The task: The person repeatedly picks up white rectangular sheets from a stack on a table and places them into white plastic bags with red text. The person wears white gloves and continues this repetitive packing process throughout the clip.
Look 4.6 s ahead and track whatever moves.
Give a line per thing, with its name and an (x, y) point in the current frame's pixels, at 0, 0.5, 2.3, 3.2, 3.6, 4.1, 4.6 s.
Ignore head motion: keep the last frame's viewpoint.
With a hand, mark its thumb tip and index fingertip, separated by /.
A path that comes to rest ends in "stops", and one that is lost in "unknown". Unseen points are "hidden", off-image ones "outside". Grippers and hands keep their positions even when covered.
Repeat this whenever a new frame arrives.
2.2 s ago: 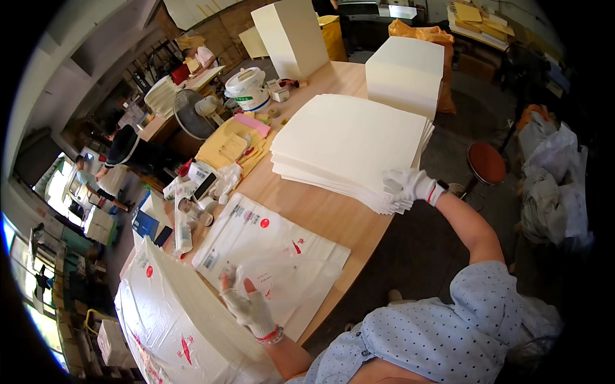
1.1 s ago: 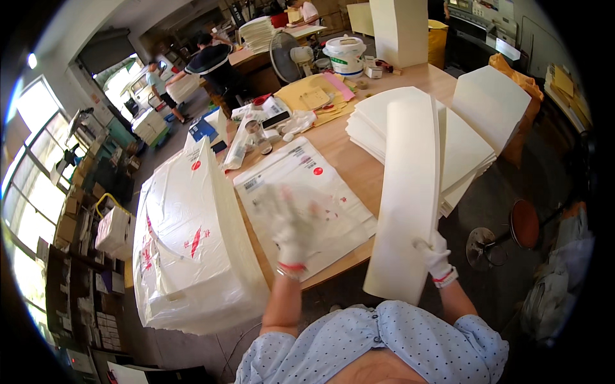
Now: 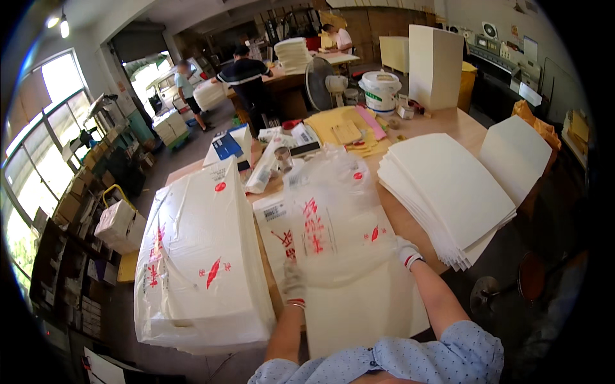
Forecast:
white paper sheets: (354, 274) (355, 292) (200, 254) stops
white plastic bag with red text: (336, 221) (353, 288) (199, 256) stops
white paper sheets: (450, 184) (450, 184) (450, 184) (450, 184) (450, 184) (457, 187) (444, 246)
white plastic bag with red text: (279, 240) (279, 240) (279, 240) (323, 247) (336, 239) (373, 245) (373, 245)
left hand: (306, 271)/(303, 262) (316, 361)/(313, 359) (343, 288)/(338, 287) (320, 260)/(322, 265) (317, 226)/(309, 212) (342, 257)/(339, 242) (401, 277)/(407, 269)
right hand: (392, 248)/(396, 236) (425, 327)/(430, 302) (390, 318)/(388, 316) (357, 283)/(362, 283) (330, 283)/(332, 271) (464, 236)/(468, 220) (482, 271)/(478, 267)

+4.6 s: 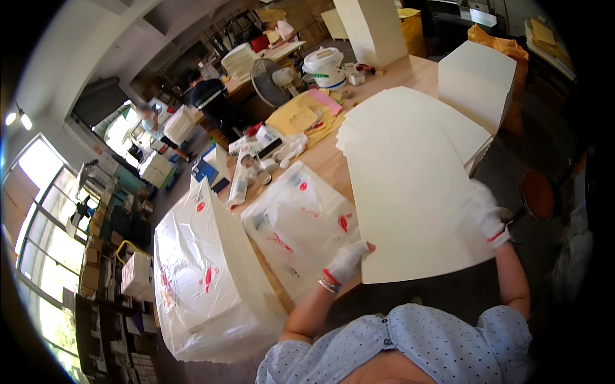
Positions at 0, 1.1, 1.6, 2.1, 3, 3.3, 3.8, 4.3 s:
white paper sheets: (413, 197) (357, 223) (346, 252) (346, 263) (269, 251) (180, 273) (190, 276) (190, 276)
white plastic bag with red text: (300, 226) (302, 210) (308, 208) (335, 252) (268, 257) (180, 277) (189, 278) (189, 278)
white plastic bag with red text: hidden (216, 247) (216, 247) (216, 247) (216, 247) (216, 247) (283, 227) (309, 225)
left hand: (371, 241)/(378, 231) (368, 229)/(362, 208) (291, 255)/(286, 249) (320, 324)/(317, 320) (222, 330)/(228, 331) (147, 348)/(144, 344) (325, 251)/(323, 246) (320, 245)/(318, 244)
right hand: (461, 211)/(456, 208) (380, 244)/(380, 237) (366, 205)/(368, 192) (409, 254)/(403, 234) (356, 264)/(349, 260) (249, 319)/(247, 318) (402, 267)/(399, 267) (384, 283)/(382, 283)

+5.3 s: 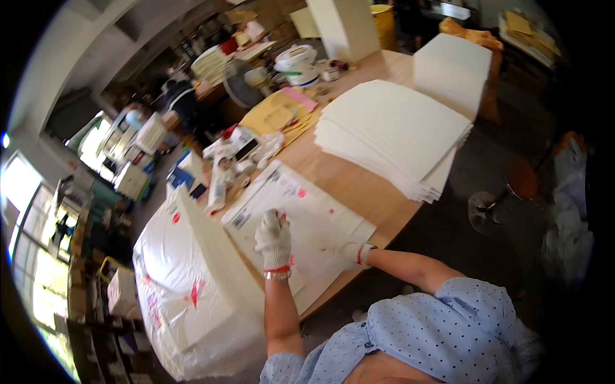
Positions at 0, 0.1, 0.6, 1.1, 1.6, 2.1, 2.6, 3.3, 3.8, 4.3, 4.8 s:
white paper sheets: (396, 125) (396, 125) (404, 126) (411, 201) (411, 192) (345, 238) (338, 259) (333, 249) (193, 262) (178, 285) (178, 285)
white plastic bag with red text: (303, 235) (304, 238) (307, 233) (307, 233) (309, 234) (300, 209) (312, 218) (333, 249) (194, 267) (179, 287) (179, 287)
left hand: (282, 222)/(275, 217) (286, 228)/(275, 218) (400, 244)/(403, 236) (400, 257)/(394, 239) (296, 223)/(288, 214) (360, 233)/(353, 215) (285, 280)/(281, 276) (321, 325)/(322, 326) (151, 364)/(152, 365) (269, 350)/(267, 348) (326, 261)/(325, 265)
right hand: (326, 258)/(324, 254) (355, 244)/(350, 237) (414, 165)/(415, 162) (441, 214)/(435, 212) (443, 253)/(441, 247) (369, 219)/(368, 203) (366, 222)/(364, 206) (420, 255)/(415, 246) (283, 265)/(278, 264) (318, 312)/(316, 313) (376, 275)/(374, 275)

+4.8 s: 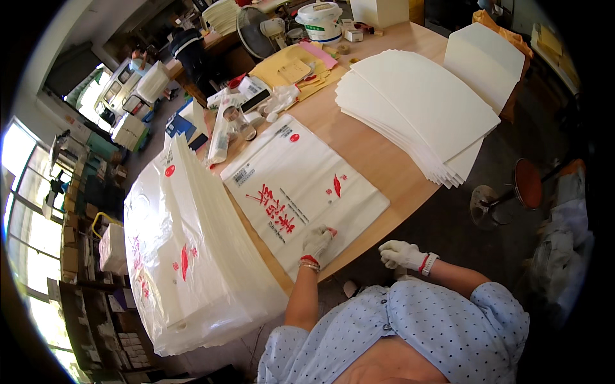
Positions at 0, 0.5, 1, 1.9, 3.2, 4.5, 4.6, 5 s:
white paper sheets: (425, 104) (425, 104) (425, 104) (417, 178) (346, 204) (325, 202) (287, 211) (163, 249)
white plastic bag with red text: (303, 194) (301, 195) (303, 189) (305, 201) (303, 163) (327, 207) (289, 217) (163, 253)
left hand: (332, 230)/(329, 234) (277, 204)/(281, 202) (282, 190)/(270, 173) (402, 236)/(388, 209) (358, 213)/(354, 196) (302, 269)/(306, 270) (255, 317)/(262, 319) (138, 338)/(134, 332)
right hand: (383, 252)/(380, 252) (338, 218)/(334, 213) (346, 219)/(342, 212) (451, 205)/(449, 199) (370, 172)/(375, 154) (397, 232)/(388, 229) (372, 230)/(362, 225) (237, 309)/(236, 310)

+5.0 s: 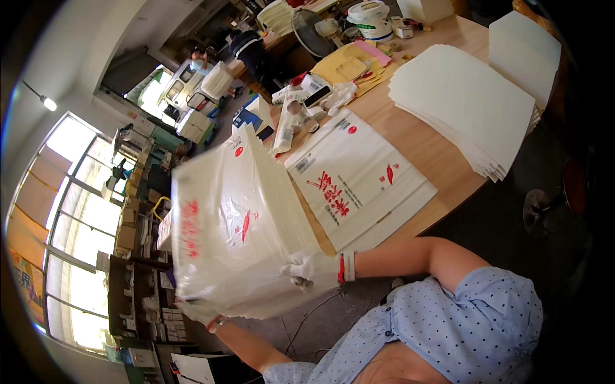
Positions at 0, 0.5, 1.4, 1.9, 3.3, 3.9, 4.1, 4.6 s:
white paper sheets: (466, 104) (466, 104) (466, 104) (472, 100) (422, 195) (398, 203) (393, 208) (391, 219)
white plastic bag with red text: (357, 180) (357, 180) (357, 171) (372, 175) (338, 177) (354, 162) (367, 157) (384, 205)
left hand: (184, 297)/(181, 292) (390, 222)/(383, 219) (349, 177)/(348, 171) (347, 185)/(330, 172) (342, 149)/(349, 141) (382, 203)/(378, 190) (337, 220)/(332, 219) (365, 285)/(357, 283)
right hand: (284, 273)/(283, 276) (440, 242)/(437, 241) (358, 202)/(354, 191) (502, 177)/(505, 151) (469, 239)/(467, 235) (416, 156)/(422, 150) (425, 168)/(427, 167) (455, 209)/(455, 210)

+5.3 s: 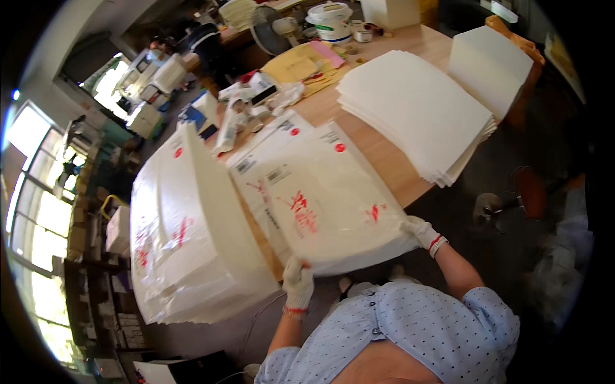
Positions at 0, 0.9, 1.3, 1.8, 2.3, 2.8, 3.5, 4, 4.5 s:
white paper sheets: (332, 202) (168, 224) stops
white plastic bag with red text: (332, 204) (168, 226) stops
white paper sheets: (418, 108) (418, 108) (418, 108) (418, 108) (418, 108) (418, 101) (403, 168) (396, 155) (386, 172)
white plastic bag with red text: (264, 163) (264, 163) (264, 163) (296, 180) (298, 178) (296, 183) (296, 183) (292, 177) (291, 175)
left hand: (306, 268)/(304, 269) (275, 288)/(273, 282) (324, 216)/(319, 219) (275, 190)/(282, 190) (277, 180)/(268, 165) (371, 209)/(375, 199) (392, 241)/(393, 219) (287, 166)/(287, 159) (286, 160)/(289, 154)
right hand: (407, 223)/(405, 220) (312, 272)/(309, 272) (377, 253)/(375, 252) (345, 195)/(346, 195) (344, 218)/(339, 210) (442, 154)/(442, 144) (407, 211)/(408, 200) (435, 231)/(433, 227) (424, 243)/(423, 233)

